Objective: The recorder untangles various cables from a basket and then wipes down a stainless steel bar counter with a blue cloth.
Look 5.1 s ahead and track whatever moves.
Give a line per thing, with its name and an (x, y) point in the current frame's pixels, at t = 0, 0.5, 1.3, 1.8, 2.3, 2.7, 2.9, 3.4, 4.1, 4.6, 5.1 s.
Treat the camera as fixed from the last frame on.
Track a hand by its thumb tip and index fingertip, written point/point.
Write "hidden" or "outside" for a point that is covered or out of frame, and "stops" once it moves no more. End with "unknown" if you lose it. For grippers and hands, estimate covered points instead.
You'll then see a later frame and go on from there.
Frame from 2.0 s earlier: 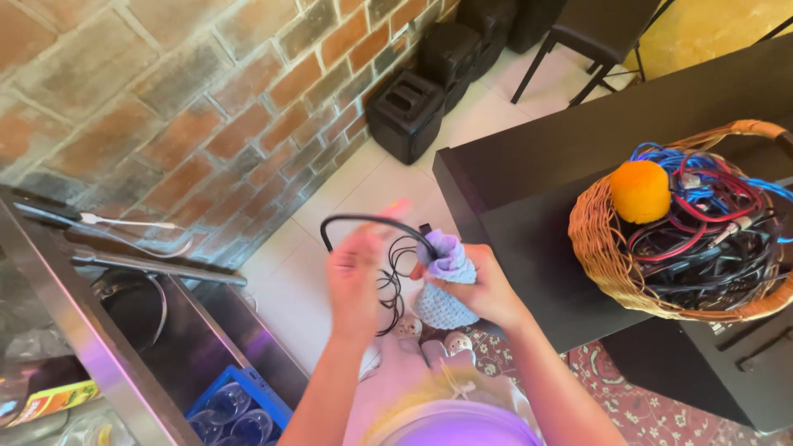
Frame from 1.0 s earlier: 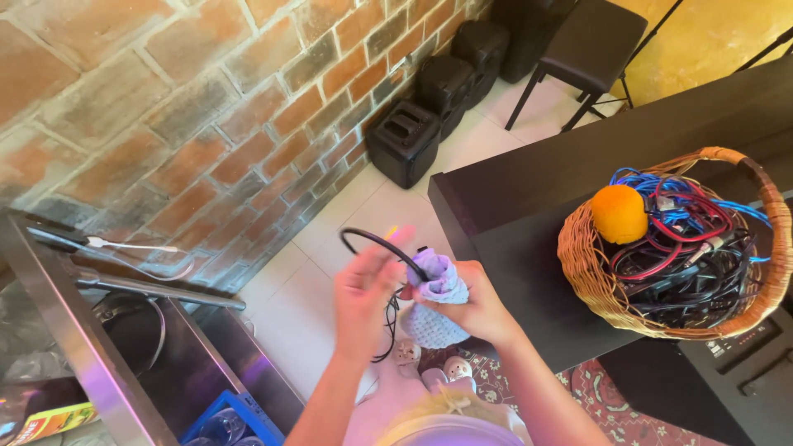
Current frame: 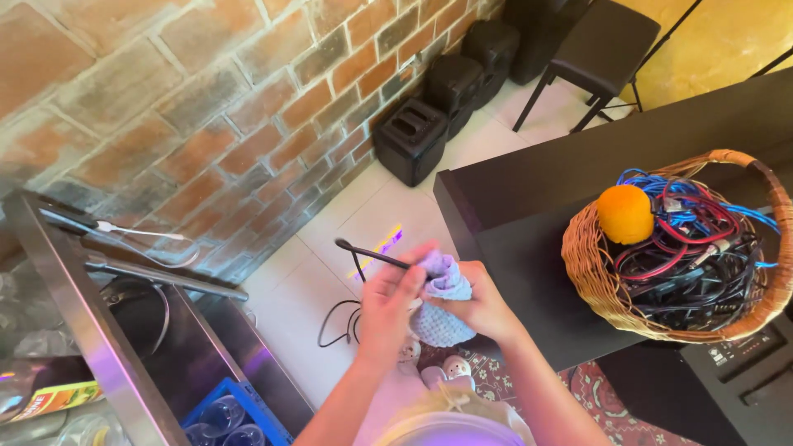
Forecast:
black microphone cable: (383, 260) (385, 246) (392, 260) (398, 293) (423, 307) (495, 273) (485, 262) (453, 237) (409, 250) (482, 274) (484, 276)
light blue-lavender cloth: (442, 301) (447, 295) (443, 303) (466, 292) (538, 281) (555, 267) stops
left hand: (416, 268)/(423, 255) (375, 249)/(388, 232) (407, 260)/(429, 253) (424, 268)/(449, 287) (503, 287)/(513, 297) (501, 271)/(530, 274) (479, 270)/(530, 263) (422, 231)/(458, 223) (407, 210)/(415, 173) (474, 259)/(501, 273) (479, 268)/(479, 301)
right hand: (427, 301)/(427, 292) (431, 290)/(425, 278) (426, 304)/(423, 289) (478, 260)/(481, 244) (534, 279)/(558, 251) (505, 284)/(500, 282) (516, 267)/(500, 263) (474, 265)/(475, 238) (451, 293)/(450, 280) (475, 285)/(516, 249) (504, 271)/(501, 258)

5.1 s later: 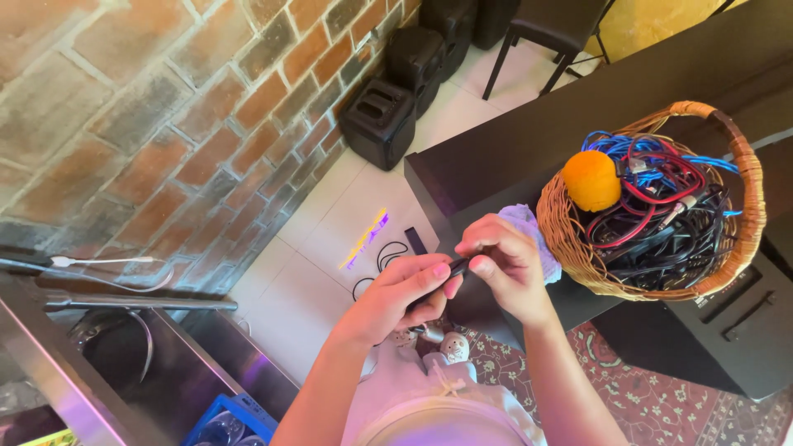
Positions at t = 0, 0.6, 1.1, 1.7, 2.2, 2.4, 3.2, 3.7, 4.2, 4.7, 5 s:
black microphone cable: (449, 273) (350, 229) (363, 241) (520, 327) (581, 324) (598, 345) (530, 311) (481, 269) (536, 394) (454, 296) (415, 251)
left hand: (441, 266)/(445, 299) (301, 230)/(331, 242) (381, 235)/(396, 233) (525, 320)/(520, 363) (585, 301)/(608, 347) (593, 330)/(610, 369) (552, 297)/(584, 308) (493, 257)/(517, 254) (539, 379)/(547, 406) (405, 283)/(447, 309) (391, 257)/(419, 266)
right hand: (469, 264)/(465, 251) (406, 292)/(393, 305) (438, 325)/(430, 311) (575, 364)/(527, 296) (626, 312)/(596, 320) (637, 336)/(606, 331) (503, 364)/(490, 344) (516, 374)/(512, 358) (575, 397)/(638, 346) (479, 335)/(455, 327) (475, 323)/(471, 323)

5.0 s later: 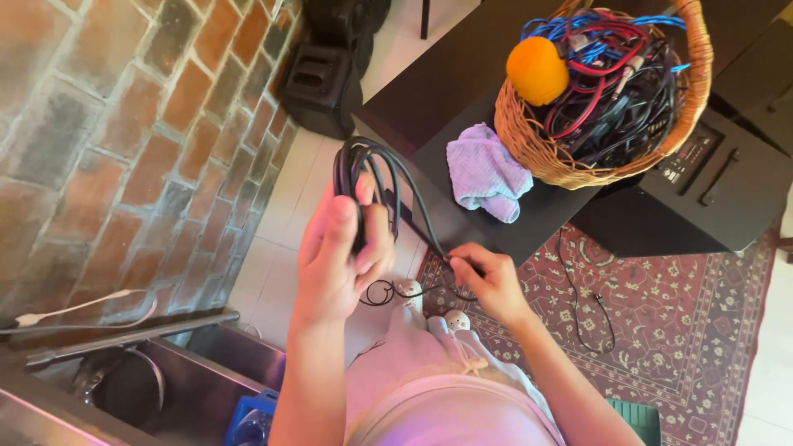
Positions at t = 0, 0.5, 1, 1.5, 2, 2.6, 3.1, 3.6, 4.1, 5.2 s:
black microphone cable: (374, 198) (447, 264) (372, 250) (382, 204) (466, 263) (420, 206) (403, 209) (440, 223) (532, 235) (657, 317)
left hand: (335, 202)/(370, 205) (458, 263)/(462, 275) (274, 261)/(328, 289) (411, 222)/(421, 194) (479, 288)/(491, 299) (410, 220)/(428, 214) (357, 204)/(390, 211) (389, 206)/(423, 220) (511, 197)/(532, 232) (690, 338)/(667, 310)
right hand: (458, 255)/(455, 256) (501, 296)/(498, 280) (436, 269)/(427, 269) (454, 303)/(443, 282) (498, 277)/(491, 219) (448, 262)/(402, 300) (447, 229)/(421, 241) (439, 238)/(420, 222) (543, 245)/(526, 230) (613, 340)/(770, 332)

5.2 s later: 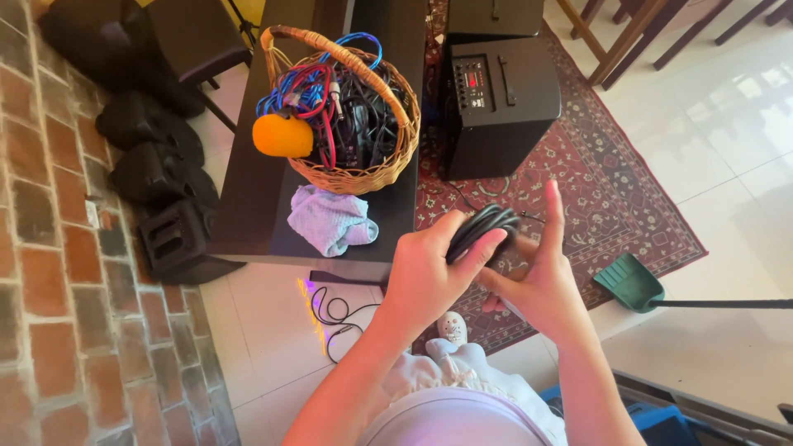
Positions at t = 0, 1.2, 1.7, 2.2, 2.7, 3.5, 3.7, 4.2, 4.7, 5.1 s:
black microphone cable: (483, 235) (415, 253) (394, 205) (397, 215) (428, 295) (267, 261) (216, 288) (340, 337) (222, 322) (228, 324)
left hand: (499, 238)/(480, 229) (356, 242)/(354, 266) (394, 198)/(398, 198) (425, 224)/(405, 213) (433, 295)/(435, 327) (211, 286)/(231, 259) (260, 286)/(243, 274) (333, 376)/(361, 369) (110, 434)/(158, 376) (285, 322)/(250, 299)
right hand: (480, 272)/(552, 185) (469, 286)/(449, 284) (411, 315)/(413, 283) (410, 310)/(415, 292) (453, 307)/(456, 236) (358, 333)/(359, 326) (364, 358)/(355, 342) (377, 310)/(337, 254) (331, 365)/(335, 363) (330, 356)/(336, 340)

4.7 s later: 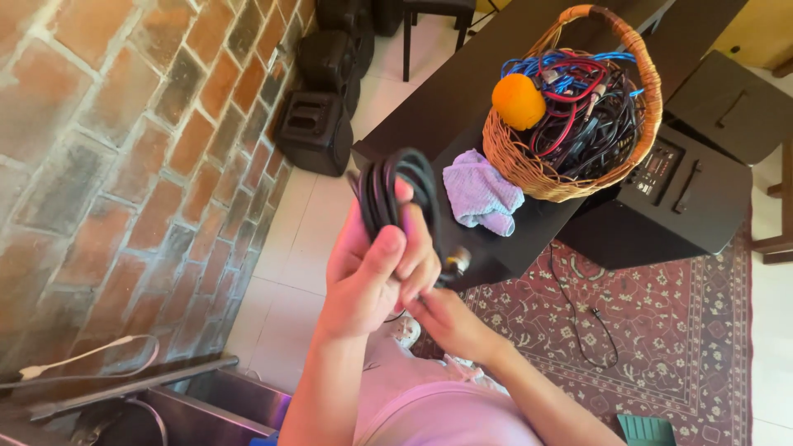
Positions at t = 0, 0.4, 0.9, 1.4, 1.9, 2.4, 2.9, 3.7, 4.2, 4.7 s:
black microphone cable: (399, 208) (406, 214) (444, 249) (462, 270) (455, 250) (462, 219) (526, 214) (480, 116) (541, 237) (524, 258)
left hand: (367, 228)/(406, 213) (461, 244)/(440, 208) (493, 304)/(493, 276) (487, 335)/(472, 314) (478, 303)/(460, 290) (480, 260)/(473, 244) (523, 240)/(528, 253) (542, 131)/(551, 94) (554, 246)/(548, 237) (523, 287)/(529, 277)
right hand: (414, 304)/(415, 305) (460, 298)/(474, 289) (478, 312)/(500, 256) (499, 317)/(520, 293) (505, 287)/(511, 278) (557, 259)/(548, 236) (576, 181)/(598, 159) (524, 242)/(536, 230) (561, 270)/(601, 224) (558, 274)/(569, 171)

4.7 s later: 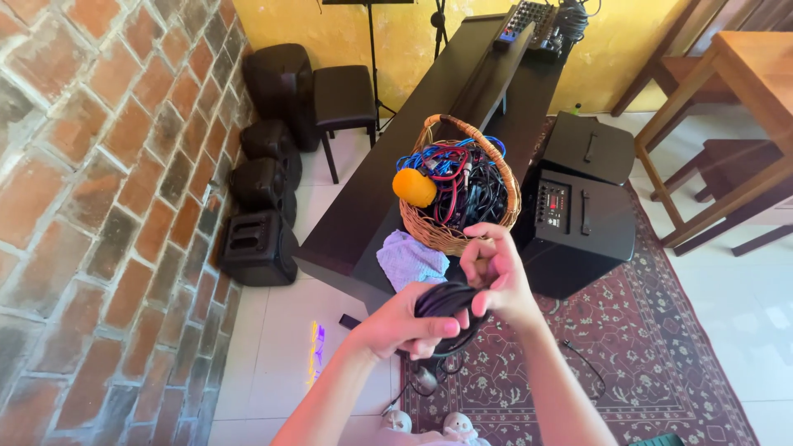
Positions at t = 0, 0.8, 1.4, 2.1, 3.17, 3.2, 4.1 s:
black microphone cable: (449, 312) (388, 243) (400, 265) (408, 270) (406, 293) (398, 288) (465, 333)
left hand: (451, 336)/(458, 326) (379, 225)/(396, 215) (431, 260)/(429, 259) (393, 262)/(414, 254) (372, 286)/(382, 304) (361, 278)/(375, 295) (504, 372)/(493, 347)
right hand: (474, 317)/(463, 235) (442, 316)/(434, 302) (523, 275)/(519, 267) (476, 285)/(484, 302) (534, 262)/(527, 276) (525, 268)/(519, 282) (496, 318)/(499, 279)

